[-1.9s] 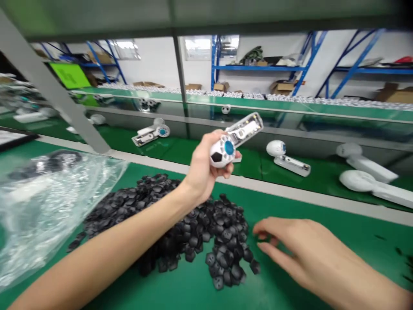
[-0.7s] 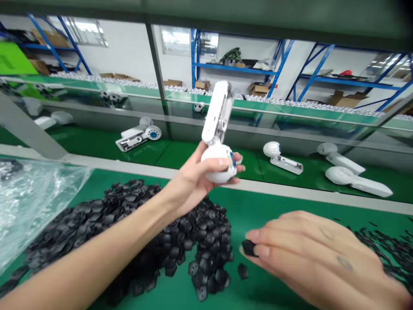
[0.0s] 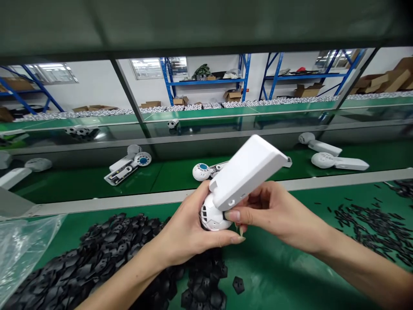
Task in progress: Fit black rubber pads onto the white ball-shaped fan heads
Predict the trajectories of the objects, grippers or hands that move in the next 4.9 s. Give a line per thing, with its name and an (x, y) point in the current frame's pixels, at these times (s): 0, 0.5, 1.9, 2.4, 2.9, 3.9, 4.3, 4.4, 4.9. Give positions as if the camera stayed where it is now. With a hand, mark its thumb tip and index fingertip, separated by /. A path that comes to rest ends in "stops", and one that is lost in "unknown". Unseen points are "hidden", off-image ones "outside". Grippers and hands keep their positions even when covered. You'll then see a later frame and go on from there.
white ball-head handheld fan: (236, 185) (240, 186) (241, 219) (238, 218) (190, 172) (219, 174) stops
white ball-head handheld fan: (130, 168) (130, 168) (130, 168) (130, 168) (130, 168) (197, 159) (161, 171) (150, 169) outside
black pentagonal rubber pad: (234, 206) (230, 219) hidden hidden (203, 197) hidden hidden hidden hidden
left hand: (246, 244)/(239, 190) (249, 248)/(242, 196) (263, 246)/(234, 215) (256, 236)/(240, 215) (210, 171)/(210, 173) (202, 157)/(199, 149) (179, 164)/(177, 158) (171, 164)/(169, 157) outside/(2, 308)
right hand: (224, 226)/(233, 219) (227, 220)/(226, 215) unknown

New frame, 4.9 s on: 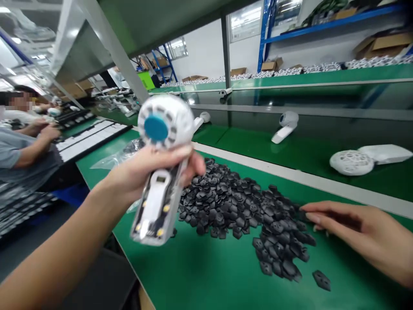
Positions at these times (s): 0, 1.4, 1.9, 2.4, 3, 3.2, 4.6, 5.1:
white ball-head handheld fan: (161, 159) hidden (309, 150) (341, 167) (344, 164) (347, 162) (325, 163) (321, 167)
black pentagonal rubber pad: (303, 214) (300, 212) hidden hidden (362, 168) hidden (331, 173) (329, 175)
right hand: (309, 214)/(301, 214) (310, 220)/(308, 222) unknown

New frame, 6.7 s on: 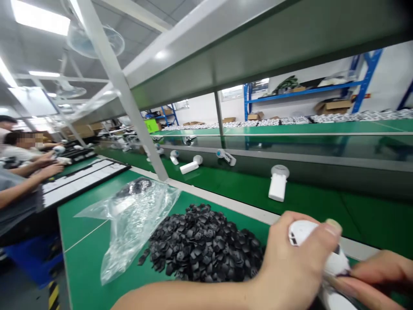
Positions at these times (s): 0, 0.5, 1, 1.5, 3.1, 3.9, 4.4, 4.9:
white ball-head handheld fan: (321, 263) (325, 253) (335, 282) (264, 175) (296, 231) (321, 252) (335, 285) (307, 243)
black pentagonal rubber pad: hidden hidden hidden (319, 279) hidden (351, 283) hidden hidden
left hand: (334, 224)/(319, 233) (383, 253)/(325, 243) (346, 227)/(332, 240) (283, 153)/(267, 151) (310, 214)/(317, 226) (341, 271)/(352, 273) (368, 301)/(373, 308) (339, 252)/(337, 262)

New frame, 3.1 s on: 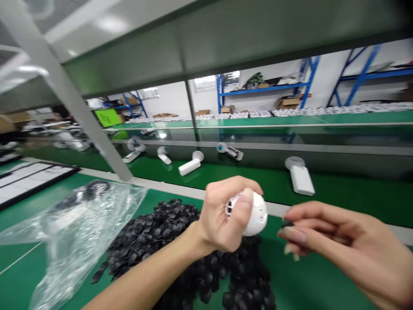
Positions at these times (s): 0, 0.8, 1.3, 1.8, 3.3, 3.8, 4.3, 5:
white ball-head handheld fan: (248, 214) (267, 228) (277, 252) (258, 222) (216, 188) (222, 168) (251, 177) (271, 183)
black pentagonal rubber pad: hidden (286, 248) hidden hidden (222, 190) (234, 194) (252, 199) hidden
left hand: (258, 197)/(265, 206) (279, 241)/(288, 239) (297, 258)/(301, 262) (278, 225)/(277, 233) (231, 171)/(218, 192) (226, 172)/(227, 161) (263, 188)/(255, 174) (276, 197)/(284, 198)

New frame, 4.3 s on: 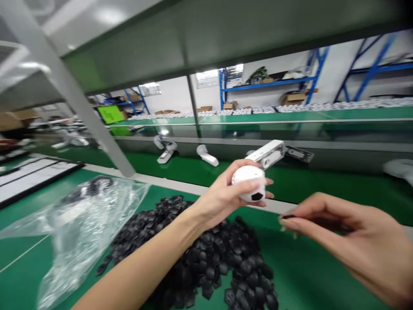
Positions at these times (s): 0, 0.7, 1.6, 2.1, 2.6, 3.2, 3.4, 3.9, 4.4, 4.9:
white ball-head handheld fan: (256, 174) (277, 180) (277, 189) (278, 186) (285, 191) (281, 184) (279, 183) (278, 185) (301, 199) (306, 202)
black pentagonal rubber pad: hidden (291, 216) (286, 225) (293, 221) (295, 231) (289, 224) (289, 224) (288, 228) hidden hidden
left hand: (269, 186)/(260, 170) (283, 195)/(292, 196) (335, 260)/(289, 209) (319, 244)/(291, 205) (332, 254)/(303, 217) (322, 237)/(292, 207) (325, 243)/(296, 210) (317, 243)/(300, 212) (343, 268)/(320, 243) (341, 268)/(326, 249)

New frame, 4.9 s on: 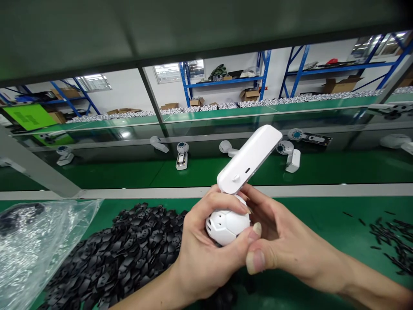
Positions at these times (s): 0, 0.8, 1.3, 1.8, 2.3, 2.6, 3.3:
white ball-head handheld fan: (237, 187) (204, 161) (202, 165) (213, 164) (239, 177) (248, 183) (238, 186)
black pentagonal rubber pad: hidden (204, 206) (204, 183) hidden hidden hidden hidden
black pentagonal rubber pad: (249, 285) (249, 285) (252, 284) (250, 253) (247, 200) (244, 208) hidden
left hand: (262, 232)/(250, 221) (211, 176)/(203, 170) (191, 151)/(199, 158) (227, 194)/(226, 169) (250, 223)/(242, 179) (256, 219)/(245, 186) (246, 211)/(237, 197)
right hand: (240, 265)/(216, 185) (248, 252)/(251, 262) (267, 288)/(264, 297) (247, 269)/(248, 279) (240, 209)/(251, 205) (235, 212)/(245, 211) (246, 213)/(234, 193)

